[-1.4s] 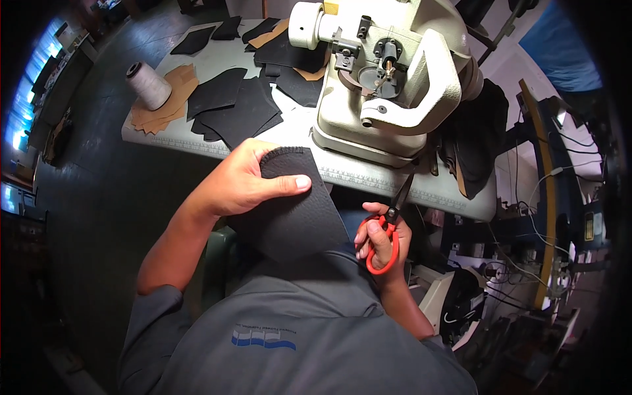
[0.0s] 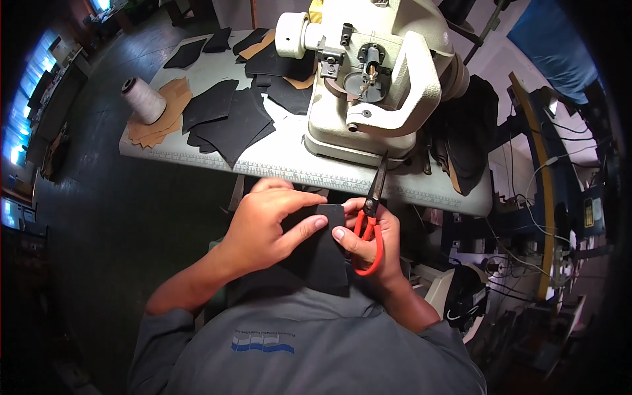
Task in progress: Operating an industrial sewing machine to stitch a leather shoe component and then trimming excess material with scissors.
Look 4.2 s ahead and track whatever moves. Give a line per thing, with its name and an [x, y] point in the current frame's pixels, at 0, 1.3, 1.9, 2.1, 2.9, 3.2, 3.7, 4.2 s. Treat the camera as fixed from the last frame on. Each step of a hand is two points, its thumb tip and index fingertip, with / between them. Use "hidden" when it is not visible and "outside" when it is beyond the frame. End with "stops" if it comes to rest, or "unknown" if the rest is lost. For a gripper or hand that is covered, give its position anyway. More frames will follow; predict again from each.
black stitched leather piece: [318, 249] [314, 230] [304, 209] [282, 210] [293, 198] [294, 194] [307, 213] [305, 259]
red-handled scissors: [370, 219] [382, 217] [377, 222] [419, 207] [475, 189] stops
left hand: [322, 226]/[317, 201] [300, 220]/[316, 205] [285, 207]/[296, 185] [260, 193]/[275, 182] [261, 175]/[279, 170] [260, 173]/[276, 168] [282, 198]/[299, 189] [308, 218]/[329, 214]
right hand: [337, 230]/[342, 208] [345, 215]/[358, 198] [347, 220]/[357, 207] [401, 206]/[419, 197] [478, 185]/[485, 184] [484, 181]/[490, 179] [401, 207]/[405, 186] [319, 216]/[304, 195]

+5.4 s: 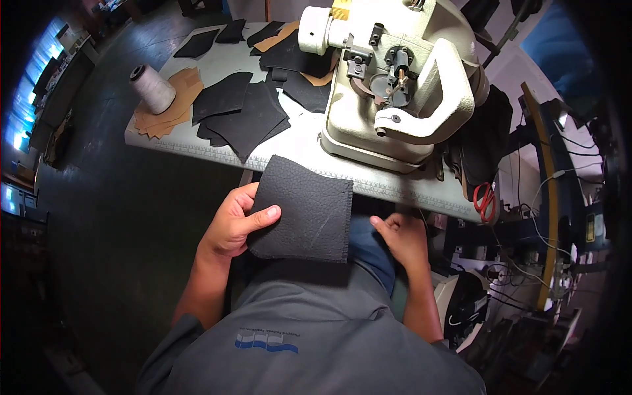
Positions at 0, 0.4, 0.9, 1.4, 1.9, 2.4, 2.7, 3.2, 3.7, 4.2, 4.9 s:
black stitched leather piece: [304, 212] [320, 203] [328, 206] [331, 214] [329, 205] [326, 215] [310, 191] [312, 221] [314, 216] [314, 216] [338, 233]
left hand: [278, 210]/[290, 193] [284, 217]/[302, 210] [301, 234]/[311, 226] [311, 243]/[276, 166] [297, 196]/[298, 181] [307, 217]/[314, 197] [296, 208]/[295, 178] [304, 217]/[306, 188] [315, 188]/[309, 179] [312, 185]/[305, 174] [328, 277]/[330, 288]
right hand: [375, 221]/[389, 231] [377, 243]/[400, 255] [377, 244]/[367, 218] [364, 211]/[359, 204] [363, 214]/[361, 193] [384, 196]/[365, 193] [371, 211]/[363, 202] [360, 208]/[360, 201] [345, 223]/[348, 187] [374, 194]/[355, 181] [364, 230]/[383, 214]

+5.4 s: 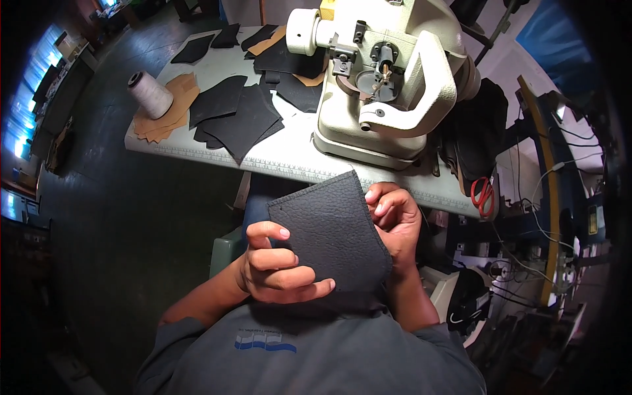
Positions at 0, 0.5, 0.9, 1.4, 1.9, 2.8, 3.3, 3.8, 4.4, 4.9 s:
black stitched leather piece: [331, 232] [320, 225] [313, 223] [305, 234] [301, 252] [318, 202] [320, 166] [317, 148] [290, 160] [289, 161]
left hand: [321, 276]/[326, 289] [320, 228]/[312, 215] [290, 195]/[289, 183] [241, 225]/[253, 236] [262, 293]/[258, 284] [317, 179]/[313, 171] [327, 160]/[324, 150] [318, 153]/[317, 142] [287, 168]/[286, 153] [287, 169]/[287, 156]
right hand: [359, 226]/[379, 211] [350, 227]/[359, 191] [395, 191]/[398, 183] [434, 179]/[439, 170] [437, 177]/[442, 163] [371, 189]/[373, 169] [363, 163]/[367, 155] [376, 164]/[388, 149] [394, 140]/[391, 132] [385, 143]/[396, 137]

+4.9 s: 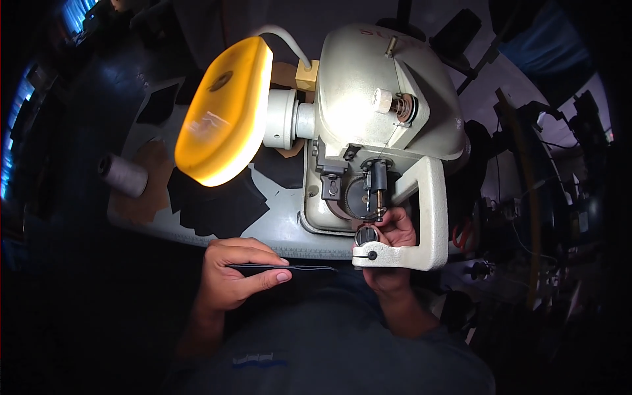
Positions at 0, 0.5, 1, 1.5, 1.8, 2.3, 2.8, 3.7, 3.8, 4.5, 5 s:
black stitched leather piece: [286, 268] [301, 259] [297, 258] [296, 258] [294, 260] [294, 260] [305, 258] [307, 259] [307, 258] [316, 230] [317, 224]
left hand: [286, 275]/[284, 263] [298, 267]/[295, 253] [292, 265]/[289, 252] [290, 264]/[288, 252] [288, 267]/[285, 255] [288, 267]/[285, 255] [297, 257]/[295, 247] [300, 256]/[298, 245] [301, 255]/[298, 244] [308, 230]/[305, 217] [311, 227]/[310, 214]
right hand: [373, 237]/[382, 217] [377, 244]/[374, 222] [377, 229]/[381, 214] [377, 226]/[378, 218] [377, 231]/[378, 218] [378, 233]/[372, 222] [375, 231]/[370, 223] [373, 232]/[368, 220] [373, 232]/[368, 220] [367, 229]/[365, 222] [366, 232]/[379, 226]

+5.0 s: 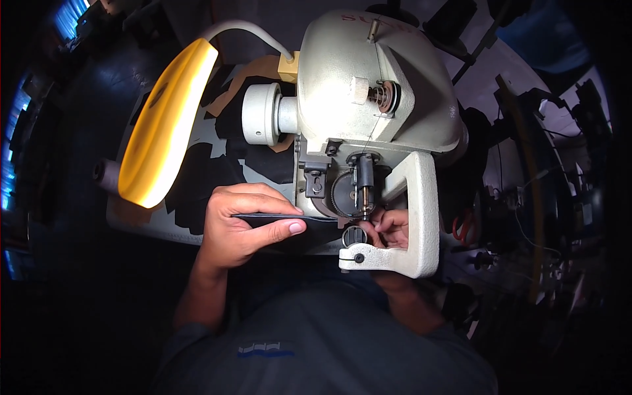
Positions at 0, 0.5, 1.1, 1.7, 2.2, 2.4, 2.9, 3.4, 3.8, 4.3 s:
right hand: [359, 227]/[373, 221] [363, 226]/[379, 230] [360, 223]/[376, 228] [363, 232]/[377, 230] [358, 226]/[376, 226] [359, 226]/[376, 224] [358, 226]/[377, 221] [371, 223]/[383, 231] [363, 224]/[378, 219] [361, 237]/[372, 211]

